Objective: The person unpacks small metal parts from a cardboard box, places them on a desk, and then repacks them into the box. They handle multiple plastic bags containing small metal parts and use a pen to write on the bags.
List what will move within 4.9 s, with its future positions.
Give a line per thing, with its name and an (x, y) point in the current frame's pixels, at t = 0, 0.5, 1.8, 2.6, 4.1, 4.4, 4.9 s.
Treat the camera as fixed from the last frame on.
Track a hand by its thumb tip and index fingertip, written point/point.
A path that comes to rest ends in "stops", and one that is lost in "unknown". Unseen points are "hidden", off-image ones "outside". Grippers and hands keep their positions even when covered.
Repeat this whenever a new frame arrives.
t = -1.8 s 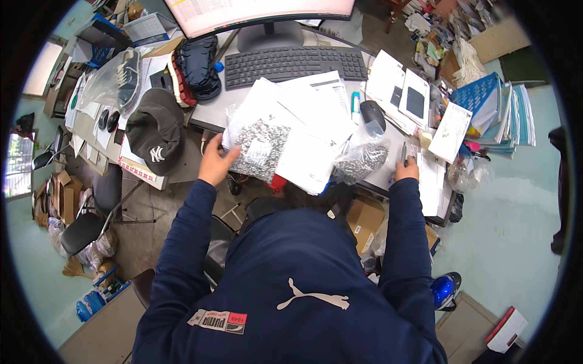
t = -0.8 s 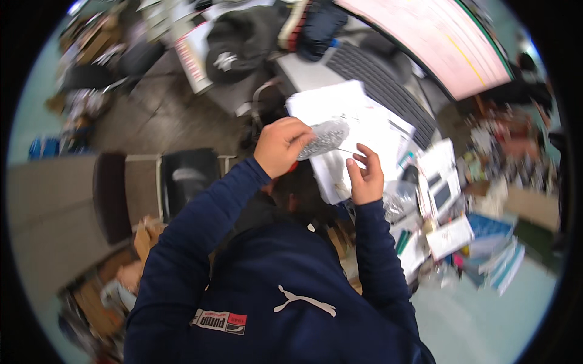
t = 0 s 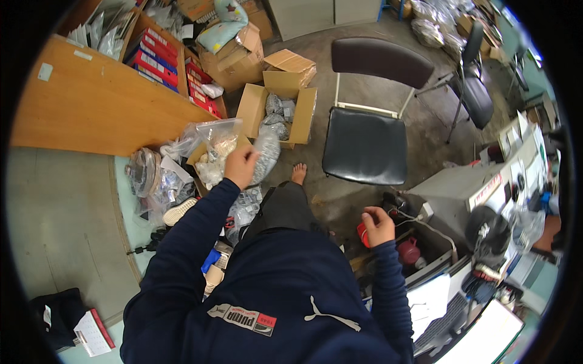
clear bag of small silver metal parts: (264, 155) (264, 118) (246, 119) (245, 113) (238, 110) stops
large cardboard box with flaps: (278, 111) (278, 111) (249, 107) (253, 109) (256, 118) (254, 117) (245, 108)
left hand: (258, 154)/(254, 155) (263, 124)/(261, 127) (228, 125)/(226, 130) (248, 115)/(242, 113) (277, 128)/(274, 134) (273, 121)/(268, 126) (256, 116)/(251, 112)
right hand: (365, 215)/(366, 211) (327, 213)/(329, 215) (272, 98)/(276, 99) (280, 97)/(282, 100) (272, 93)/(274, 94) (274, 92)/(277, 93) (264, 101)/(268, 99)

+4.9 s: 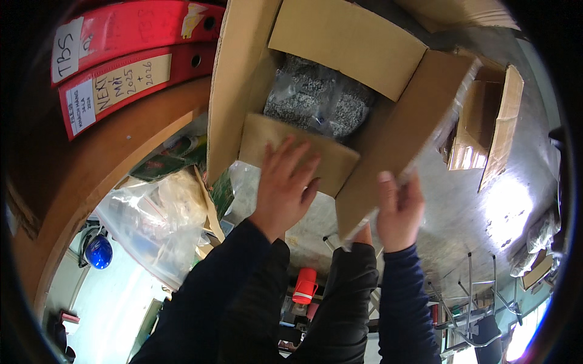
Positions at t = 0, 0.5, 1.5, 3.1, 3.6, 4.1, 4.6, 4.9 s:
zip bag of small metal rivets: hidden hidden hidden (243, 361) (243, 361) (243, 361) (261, 363) (278, 363)
large cardboard box with flaps: (319, 109) (324, 94) (317, 101) stops
small taped cardboard box: (485, 126) (485, 126) (479, 152) (337, 114) stops
left hand: (318, 181)/(319, 157) (310, 161)/(280, 124) (464, 159)/(450, 131) unknown
right hand: (378, 178)/(390, 162) (429, 155)/(441, 147) (471, 206)/(469, 198) outside outside outside (249, 357)/(258, 359) (273, 362)/outside

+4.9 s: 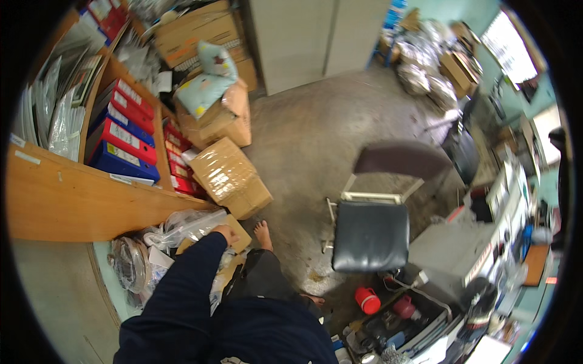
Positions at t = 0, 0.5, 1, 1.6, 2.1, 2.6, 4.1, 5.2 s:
zip bag of small metal rivets: (346, 300) (309, 214) (301, 224) (314, 210) (298, 183) (253, 169) (258, 206) (254, 190)
large cardboard box with flaps: (248, 196) (248, 196) (248, 196) (248, 196) (246, 181) (251, 184) (247, 189) (241, 182)
small taped cardboard box: (223, 169) (223, 172) (236, 170) (294, 152) (284, 150) stops
left hand: (238, 238)/(232, 236) (223, 194)/(215, 199) (229, 185)/(229, 188) (290, 163)/(282, 165) (272, 178)/(269, 179) (257, 206)/(257, 209) (259, 214)/(258, 209) (240, 219)/(229, 207)
right hand: (391, 346)/(405, 343) (308, 222)/(317, 216) (301, 230)/(304, 227) (314, 215)/(318, 221) (300, 182)/(307, 176) (250, 168)/(253, 170) (262, 203)/(264, 203) (291, 204)/(293, 199)

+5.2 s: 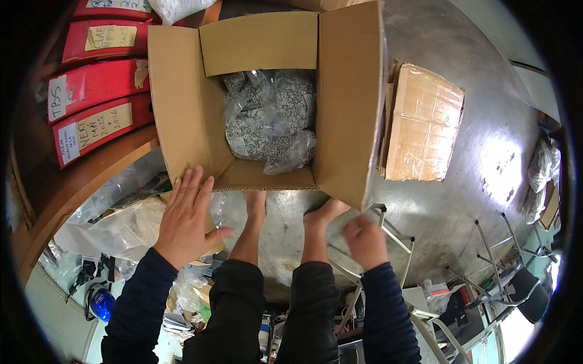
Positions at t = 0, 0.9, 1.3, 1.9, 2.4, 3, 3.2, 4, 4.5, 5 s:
large cardboard box with flaps: (269, 109) (262, 97) (256, 91) (258, 81) (258, 81) hidden hidden hidden hidden hidden
small taped cardboard box: (422, 123) (422, 123) (422, 123) (407, 129) (358, 131) (189, 77) (189, 77) hidden hidden hidden
left hand: (220, 218)/(204, 174) (235, 171)/(234, 175) (253, 166)/(260, 165) (389, 128)/(369, 110) (235, 179)/(225, 147) outside/(278, 356) (244, 332)/(250, 309) outside outside outside
right hand: (340, 233)/(352, 218) (264, 182)/(268, 165) (431, 152)/(441, 151) (427, 158)/(423, 159) (388, 201)/(400, 171) (321, 359)/(321, 353) outside outside/(247, 360) outside outside

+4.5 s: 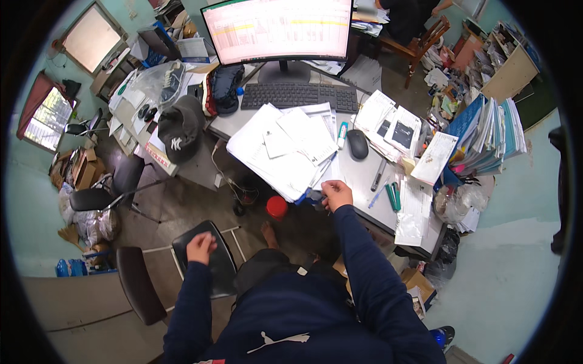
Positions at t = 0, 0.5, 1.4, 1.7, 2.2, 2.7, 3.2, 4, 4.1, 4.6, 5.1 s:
gray utility knife: (378, 175) (378, 175) (378, 175) (378, 175) (378, 175) (378, 175) (378, 175) (385, 173) (383, 172) (335, 237) (351, 238)
white printed sample card: (307, 136) (305, 134) (379, 211) (361, 218) (368, 203) (332, 192) (286, 174) (280, 145) (281, 143) (273, 137) (238, 218)
white printed sample card: (278, 143) (281, 143) (304, 134) (294, 135) (294, 164) (287, 163) (272, 182) hidden hidden hidden hidden
left hand: (209, 235)/(211, 235) (277, 155)/(260, 140) (282, 158)/(284, 126) (267, 153)/(279, 118) (265, 179)/(286, 142) (271, 163)/(271, 158) (268, 178)/(271, 173) (251, 153)/(252, 147) (251, 151)/(252, 144) (253, 144)/(253, 142) (219, 231)/(216, 231)
right hand: (322, 183)/(324, 186) (330, 162)/(337, 173) (406, 181)/(401, 185) (377, 210)/(377, 200) (382, 203)/(384, 201) (344, 192)/(346, 184) (292, 177)/(300, 163) (372, 181)/(379, 181) (370, 181)/(377, 182) (330, 244)/(328, 243) (365, 240)/(362, 235)

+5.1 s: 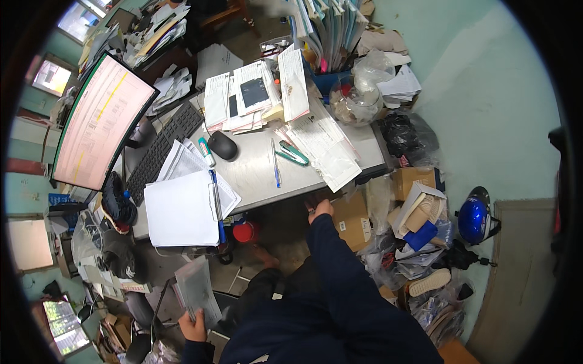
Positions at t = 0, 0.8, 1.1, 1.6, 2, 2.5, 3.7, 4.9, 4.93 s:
gray utility knife: (310, 208) (317, 231) (363, 235) (314, 223) hidden hidden hidden hidden hidden
white printed sample card: (198, 291) (182, 269) (163, 220) (177, 206) (166, 213) stops
white card with beige sample: (328, 150) (328, 150) (328, 150) (328, 150) (328, 150) (328, 150) (328, 155) (291, 191) (291, 190)
gray-backed sample card: hidden hidden hidden hidden hidden hidden (242, 182) (271, 192) (272, 191)
small empty clear zip bag: hidden hidden hidden hidden hidden (300, 173) (294, 144) hidden hidden
left hand: (198, 309)/(199, 309) (184, 288)/(184, 285) (164, 235)/(160, 228) (168, 221)/(164, 211) (149, 226)/(146, 219) (294, 194)/(287, 183) (241, 204)/(236, 187) (265, 216)/(262, 197) (267, 216)/(264, 198)
right hand: (324, 197)/(319, 195) (329, 218)/(323, 214) (361, 230)/(362, 235) (323, 226)/(327, 218) (320, 203)/(326, 201) (323, 198)/(327, 191) (344, 165)/(340, 156) (318, 204)/(316, 184) (319, 203)/(317, 183)

